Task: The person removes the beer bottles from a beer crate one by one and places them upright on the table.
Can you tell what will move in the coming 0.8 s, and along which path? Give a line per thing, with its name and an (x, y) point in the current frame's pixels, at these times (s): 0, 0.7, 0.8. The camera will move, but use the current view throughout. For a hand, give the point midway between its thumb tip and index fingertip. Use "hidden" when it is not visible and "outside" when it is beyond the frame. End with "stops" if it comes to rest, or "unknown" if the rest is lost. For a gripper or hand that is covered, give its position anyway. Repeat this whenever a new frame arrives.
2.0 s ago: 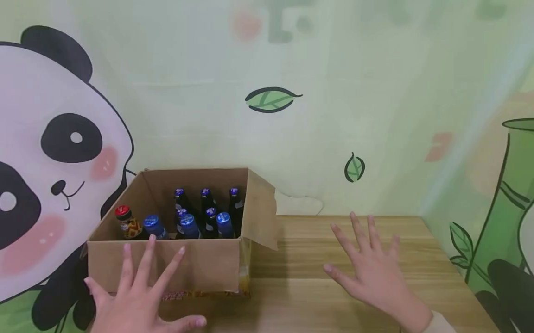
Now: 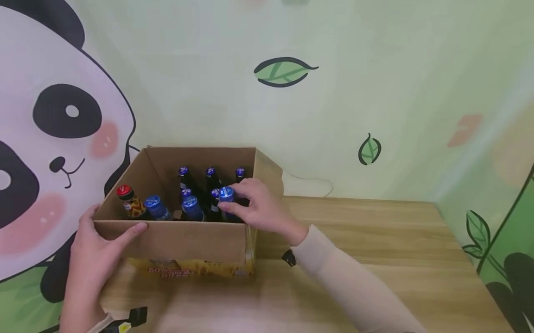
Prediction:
golden beer bottle with blue cap: (229, 206) (228, 183) (231, 172)
right hand: (224, 203) (218, 153) (224, 135)

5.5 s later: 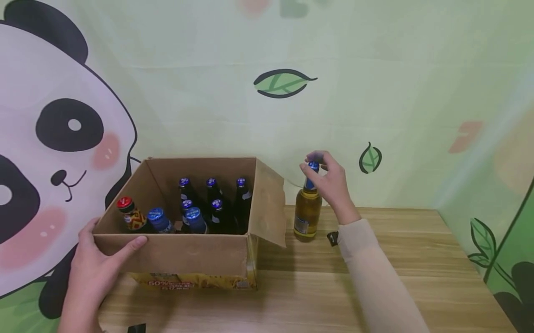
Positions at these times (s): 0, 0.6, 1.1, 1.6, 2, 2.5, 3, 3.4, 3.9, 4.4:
golden beer bottle with blue cap: (196, 221) (196, 221) (196, 221) (194, 221) (194, 221) (199, 217) (206, 215) (216, 208) (213, 205) (220, 193)
right hand: (298, 161) (275, 164) (221, 184) (192, 220) (195, 222) (198, 215) (200, 202) (204, 189) (200, 185) (205, 163)

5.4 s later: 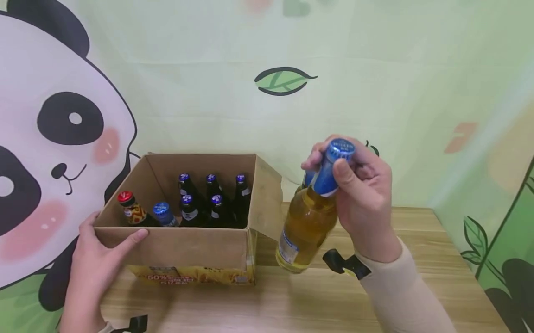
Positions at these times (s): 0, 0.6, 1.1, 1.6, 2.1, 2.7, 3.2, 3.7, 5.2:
golden beer bottle with blue cap: (310, 214) (308, 233) (304, 238) (305, 235) (306, 231) (305, 226) (305, 226) (306, 226) (312, 204)
right hand: (317, 155) (303, 192) (299, 200) (299, 196) (300, 191) (300, 187) (298, 189) (301, 190) (170, 210)

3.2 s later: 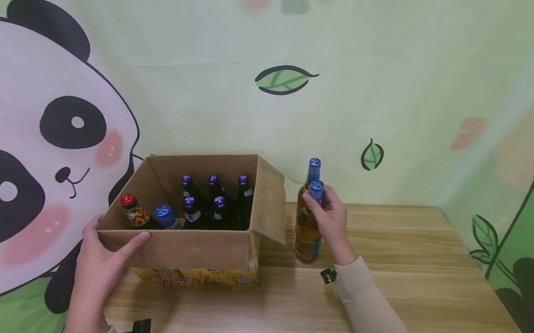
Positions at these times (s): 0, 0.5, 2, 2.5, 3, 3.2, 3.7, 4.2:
golden beer bottle with blue cap: (309, 227) (309, 227) (315, 204) stops
golden beer bottle with blue cap and blue label: (167, 218) (167, 218) (166, 216) (172, 217) (174, 218) (174, 217) (183, 207) (212, 182)
right hand: (301, 189) (304, 190) (172, 212) (172, 220) (176, 219) (176, 218) (176, 194) (197, 141)

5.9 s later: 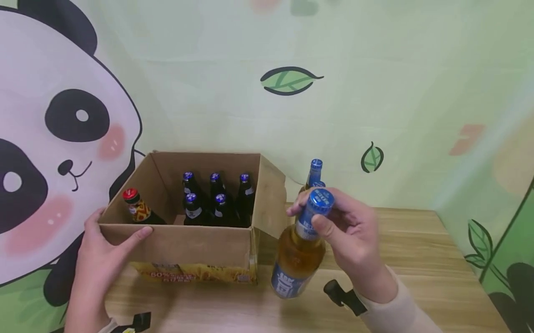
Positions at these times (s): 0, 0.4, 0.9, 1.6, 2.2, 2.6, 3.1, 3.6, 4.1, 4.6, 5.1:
golden beer bottle with blue cap and blue label: (301, 249) (305, 262) (311, 264) (315, 259) (315, 256) (312, 253) (311, 252) (310, 252) (316, 225) stops
right hand: (299, 206) (301, 225) (308, 226) (310, 225) (309, 220) (307, 215) (306, 214) (306, 214) (307, 205) (297, 185) (217, 166)

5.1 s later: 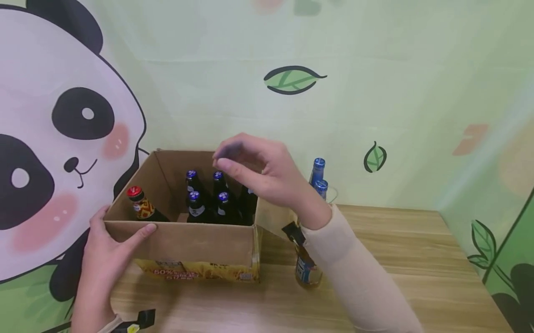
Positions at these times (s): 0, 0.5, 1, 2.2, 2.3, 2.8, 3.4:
green beer bottle with red cap: (144, 208) (144, 208) (144, 208) (155, 211) (156, 209) (157, 191) (199, 145)
right hand: (221, 164) (146, 146) (142, 183) (149, 206) (148, 202) (139, 165) (182, 86)

